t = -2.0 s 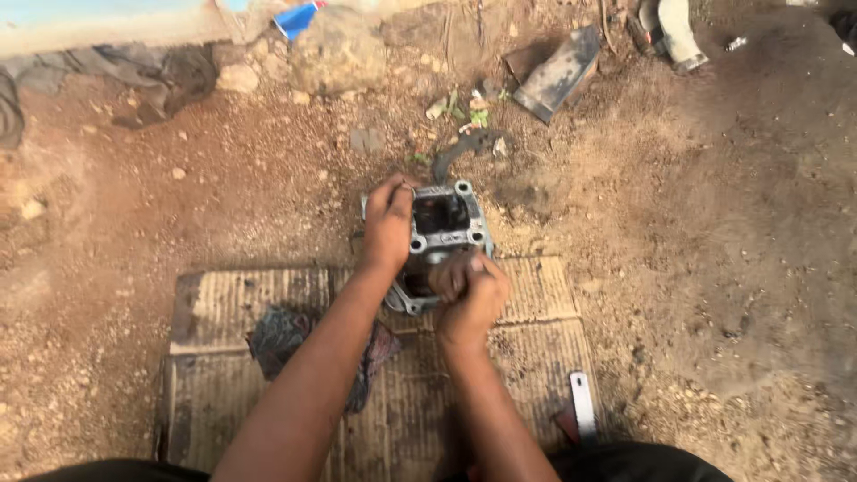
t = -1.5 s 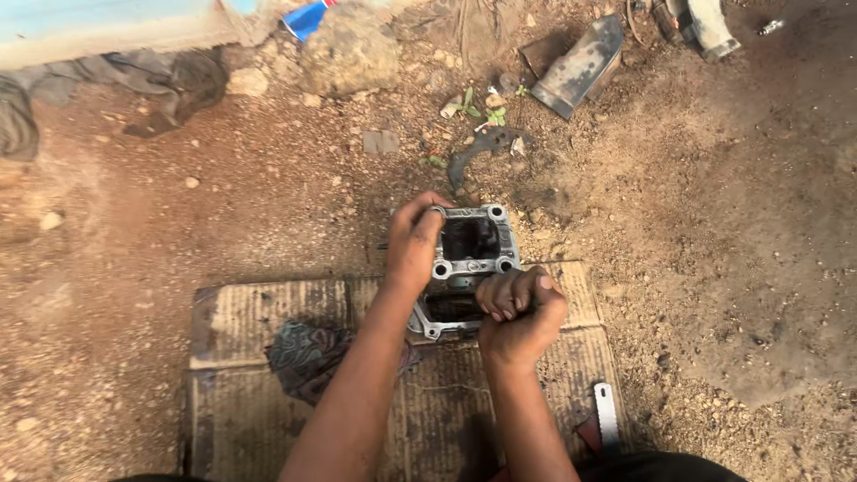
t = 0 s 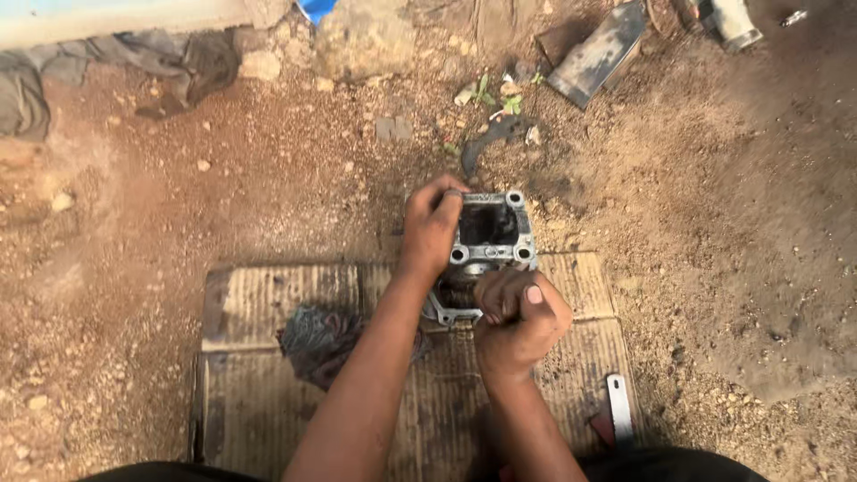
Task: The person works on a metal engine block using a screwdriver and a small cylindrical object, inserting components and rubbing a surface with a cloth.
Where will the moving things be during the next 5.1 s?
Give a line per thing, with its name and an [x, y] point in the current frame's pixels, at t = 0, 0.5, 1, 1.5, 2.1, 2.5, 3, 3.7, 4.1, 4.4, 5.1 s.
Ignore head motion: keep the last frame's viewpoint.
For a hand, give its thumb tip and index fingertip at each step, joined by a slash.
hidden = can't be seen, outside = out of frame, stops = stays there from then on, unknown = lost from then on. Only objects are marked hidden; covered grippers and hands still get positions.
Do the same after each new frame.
right hand: [523, 279]/[506, 302] [507, 285]/[492, 308] [524, 282]/[506, 307] [522, 287]/[502, 310] [500, 292]/[482, 285] [533, 288]/[512, 312] [543, 286]/[517, 309] [537, 300]/[504, 315] [565, 278]/[537, 301] [538, 276]/[513, 299] [549, 287]/[525, 307]

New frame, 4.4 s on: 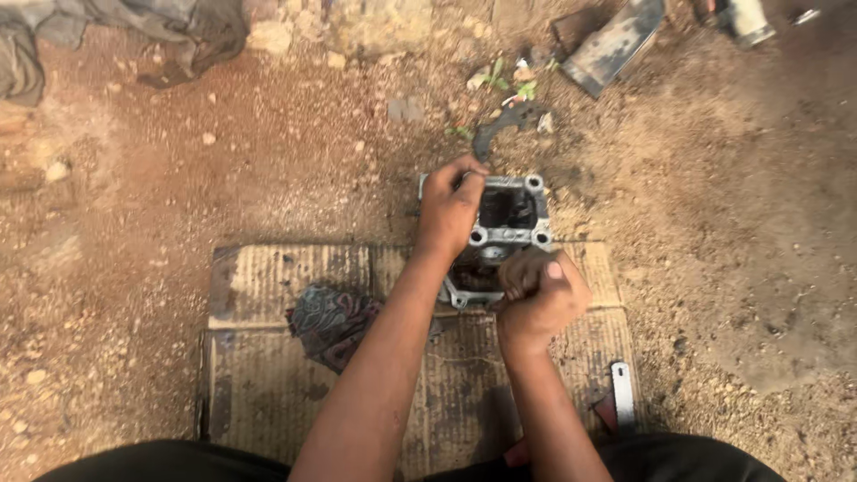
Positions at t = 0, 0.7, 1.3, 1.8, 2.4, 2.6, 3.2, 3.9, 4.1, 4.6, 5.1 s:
right hand: [569, 265]/[539, 287] [582, 276]/[553, 296] [591, 258]/[563, 286] [570, 270]/[537, 288] [566, 280]/[542, 298] [569, 282]/[539, 296] [602, 263]/[557, 284] [567, 268]/[535, 293] [541, 276]/[520, 286] [566, 275]/[537, 296] [568, 260]/[541, 283]

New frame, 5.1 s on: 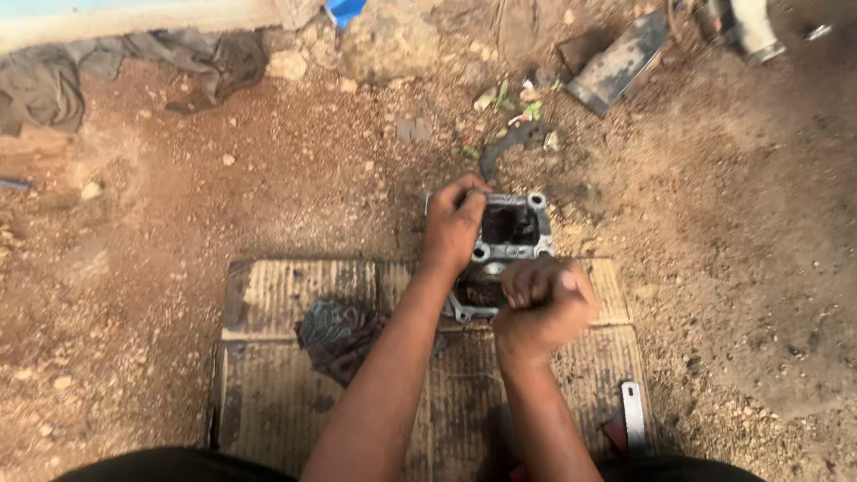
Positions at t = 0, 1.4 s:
green-handled screwdriver: [513, 278] [627, 294]
right hand: [563, 276]/[539, 299] [760, 297]/[717, 305]

